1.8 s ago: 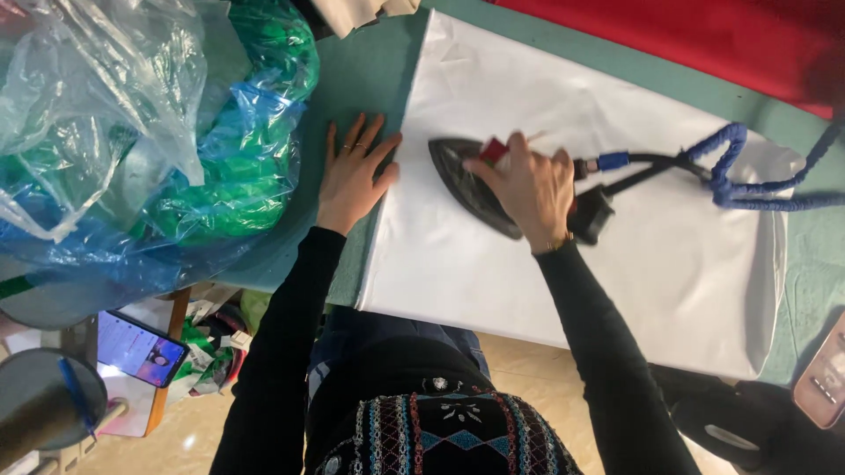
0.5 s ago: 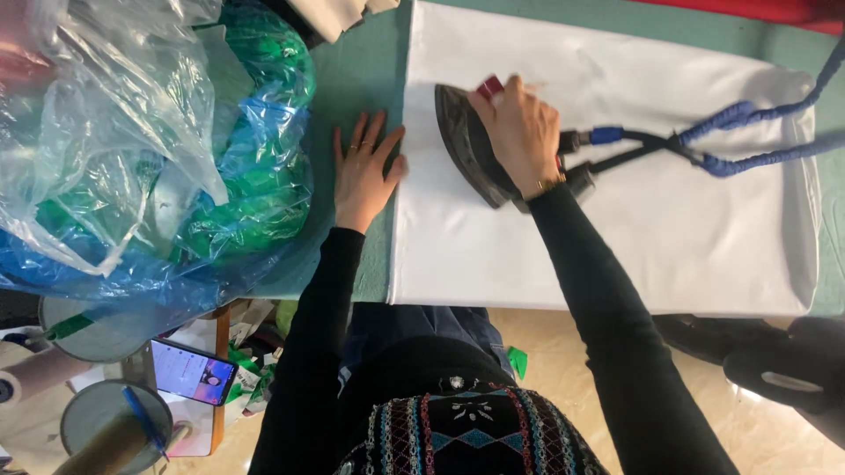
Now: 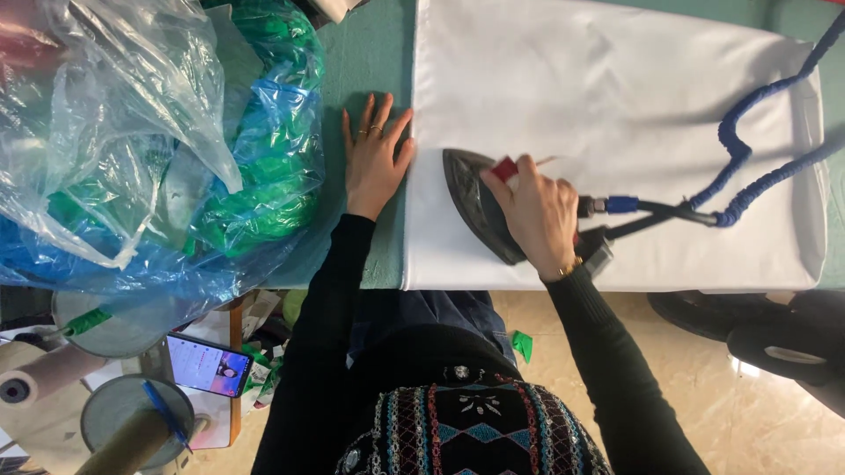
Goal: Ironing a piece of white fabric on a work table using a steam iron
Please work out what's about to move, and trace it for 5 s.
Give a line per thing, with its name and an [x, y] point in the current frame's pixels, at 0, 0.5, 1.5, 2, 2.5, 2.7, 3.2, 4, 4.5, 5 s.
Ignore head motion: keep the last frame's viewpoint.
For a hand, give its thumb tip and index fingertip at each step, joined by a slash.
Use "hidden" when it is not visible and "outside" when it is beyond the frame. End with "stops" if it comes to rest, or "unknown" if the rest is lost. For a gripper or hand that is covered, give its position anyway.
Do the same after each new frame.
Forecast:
black steam iron with red handle: [512, 211] [481, 126] [485, 124] [489, 50] [517, 207] [512, 235] [483, 142] [492, 220] [479, 214] [487, 153]
blue-wrapped steam hose: [742, 158] [722, 123] [717, 107] [737, 42] [702, 117] [703, 121] [705, 130] [709, 145] [691, 121] [725, 116]
left hand: [411, 140]/[411, 112] [414, 220]/[406, 185] [403, 234]/[394, 206] [405, 279]/[390, 265] [405, 291]/[392, 282] [407, 285]/[411, 290] [416, 301]/[419, 297] [411, 270]/[399, 273] [398, 291]/[396, 294] [438, 267]/[435, 268]
right hand: [479, 175]/[517, 179] [445, 69]/[490, 73] [452, 74]/[490, 74] [446, 7]/outside [484, 204]/[510, 175] [482, 238]/[502, 198] [433, 123]/[466, 94] [447, 212]/[484, 186] [433, 224]/[465, 190] [440, 130]/[483, 107]

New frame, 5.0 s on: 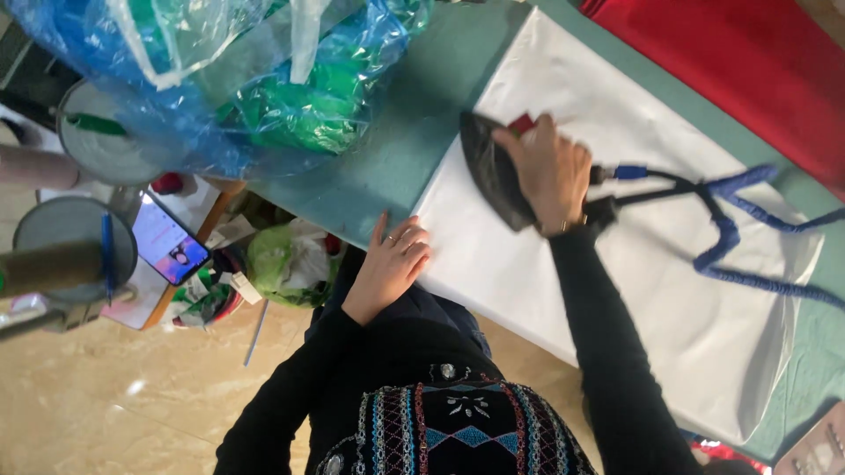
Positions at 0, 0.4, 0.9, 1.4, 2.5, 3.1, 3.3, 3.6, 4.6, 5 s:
black steam iron with red handle: [522, 174] [537, 137] [526, 263] [572, 134] [595, 289] [653, 165] [650, 160] [610, 222] [684, 195] [633, 145]
blue-wrapped steam hose: [733, 231] [741, 179] [758, 236] [781, 188] [833, 281] [836, 230] [825, 223] outside outside [832, 224]
left hand: [428, 256]/[425, 255] [421, 253]/[415, 254] [439, 222]/[442, 197] [444, 224]/[444, 200] [431, 215]/[437, 200] [482, 214]/[478, 172] [476, 212]/[468, 170] [504, 208]/[501, 166] [495, 183]/[481, 141] [494, 187]/[484, 145]
right hand: [493, 133]/[536, 135] [511, 88]/[546, 91] [492, 246]/[531, 240] [556, 78]/[591, 84] [568, 279]/[608, 269] [638, 126]/[684, 128] [635, 120]/[676, 110] [590, 205]/[625, 197] [691, 148]/[722, 164] [637, 92]/[668, 107]

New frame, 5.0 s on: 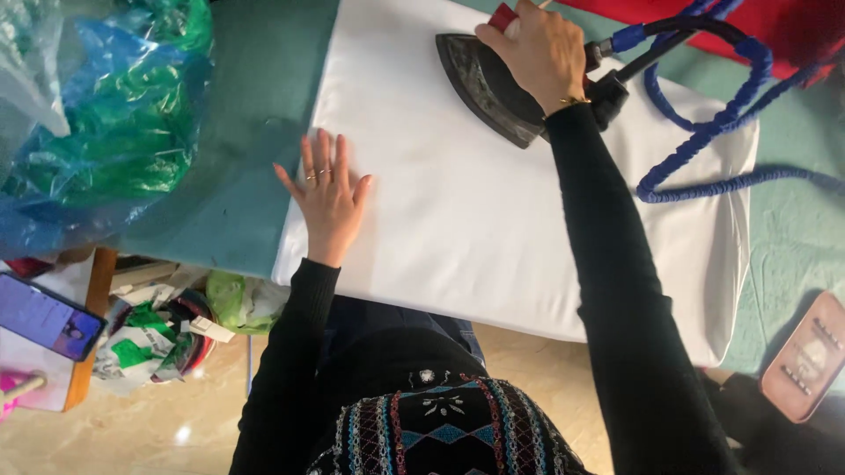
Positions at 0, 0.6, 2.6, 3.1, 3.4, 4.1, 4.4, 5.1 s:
black steam iron with red handle: [518, 86] [443, 50] [561, 159] [517, 191] stops
blue-wrapped steam hose: [726, 119] [653, 75] [734, 201] [751, 193] [715, 165] [711, 70] [709, 51] [717, 93]
left hand: [370, 175]/[338, 135] [344, 203]/[304, 171] [324, 232]/[289, 199] [447, 272]/[427, 234] [571, 320]/[579, 281] [587, 321]/[599, 281] [587, 318]/[603, 276] [578, 322]/[602, 280]
right hand: [481, 31]/[520, 37] outside [521, 133]/[561, 116] [496, 211]/[535, 179] [732, 226]/[746, 215] [828, 21]/outside [748, 48]/[763, 25] [787, 163]/[807, 147]

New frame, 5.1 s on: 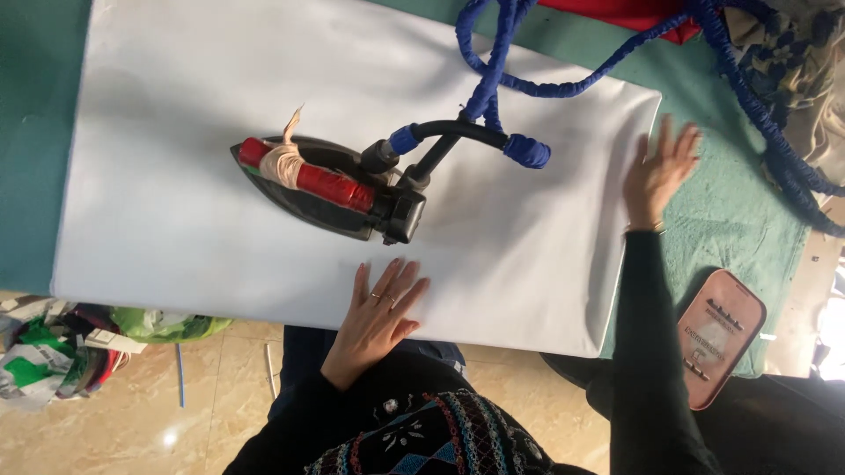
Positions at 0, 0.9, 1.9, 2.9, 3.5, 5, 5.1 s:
black steam iron with red handle: [325, 186] [325, 186] [389, 108] [486, 116] [442, 218] [448, 256] [469, 286]
blue-wrapped steam hose: [568, 73] [568, 73] [520, 31] [637, 26] [590, 80] [591, 91] [607, 114]
left hand: [419, 324]/[427, 279] [210, 230]/[174, 196] [167, 209]/[102, 186] [161, 210]/[111, 180] [153, 209]/[104, 178] [126, 192]/[82, 161] [133, 189]/[87, 162]
right hand: [647, 133]/[668, 113] [290, 181]/[305, 135] [326, 80]/[368, 72] [443, 78]/[485, 69] [387, 211]/[435, 201] [399, 281]/[441, 260] [420, 313]/[452, 288]

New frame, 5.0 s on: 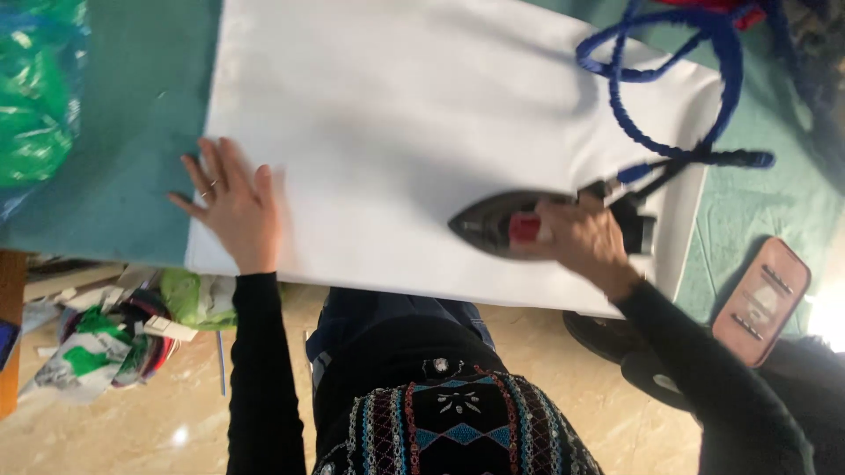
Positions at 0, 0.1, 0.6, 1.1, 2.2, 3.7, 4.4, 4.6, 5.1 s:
black steam iron with red handle: [541, 227] [560, 255] [637, 157] [633, 106] [606, 131] [585, 239] [635, 296] [707, 314] [784, 304]
white fabric: [449, 152] [449, 152] [449, 152] [449, 152] [449, 152] [452, 202] [444, 185] [453, 193] [464, 237]
blue-wrapped steam hose: [673, 73] [690, 90] [750, 57] [776, 29] [710, 53] [715, 188] [739, 166] [757, 184] [815, 144]
left hand: [266, 167]/[221, 139] [268, 166]/[224, 141] [265, 166]/[227, 139] [220, 286]/[208, 278] [291, 282]/[304, 267] [265, 299]/[274, 282] [266, 298]/[276, 290] [278, 303]/[268, 289] [273, 316]/[250, 315]
right hand: [510, 247]/[551, 228] [528, 277]/[559, 253] [621, 119]/[651, 129] [612, 63]/[651, 67] [576, 100]/[620, 94] [553, 222]/[595, 206] [624, 301]/[635, 279] [711, 313]/[714, 293] [801, 296]/[823, 291]

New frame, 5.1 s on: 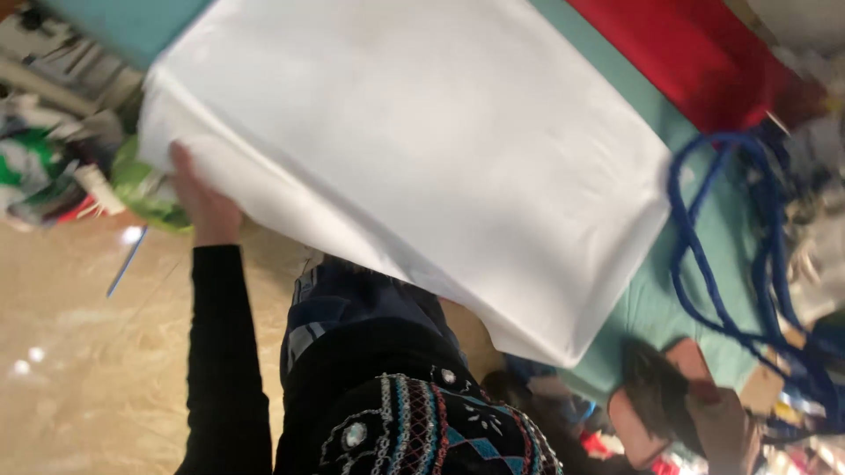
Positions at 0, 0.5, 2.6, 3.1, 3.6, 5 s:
black steam iron with red handle: [676, 402] hidden hidden [651, 358] stops
white fabric: [416, 165] [492, 158] [632, 240] [607, 131] [594, 77] [428, 122]
blue-wrapped steam hose: [739, 251] [715, 239] stops
left hand: [207, 160]/[186, 145] [400, 183]/[399, 180] outside/[334, 14] unknown
right hand: [692, 393]/[712, 398] [434, 202]/[432, 139] unknown

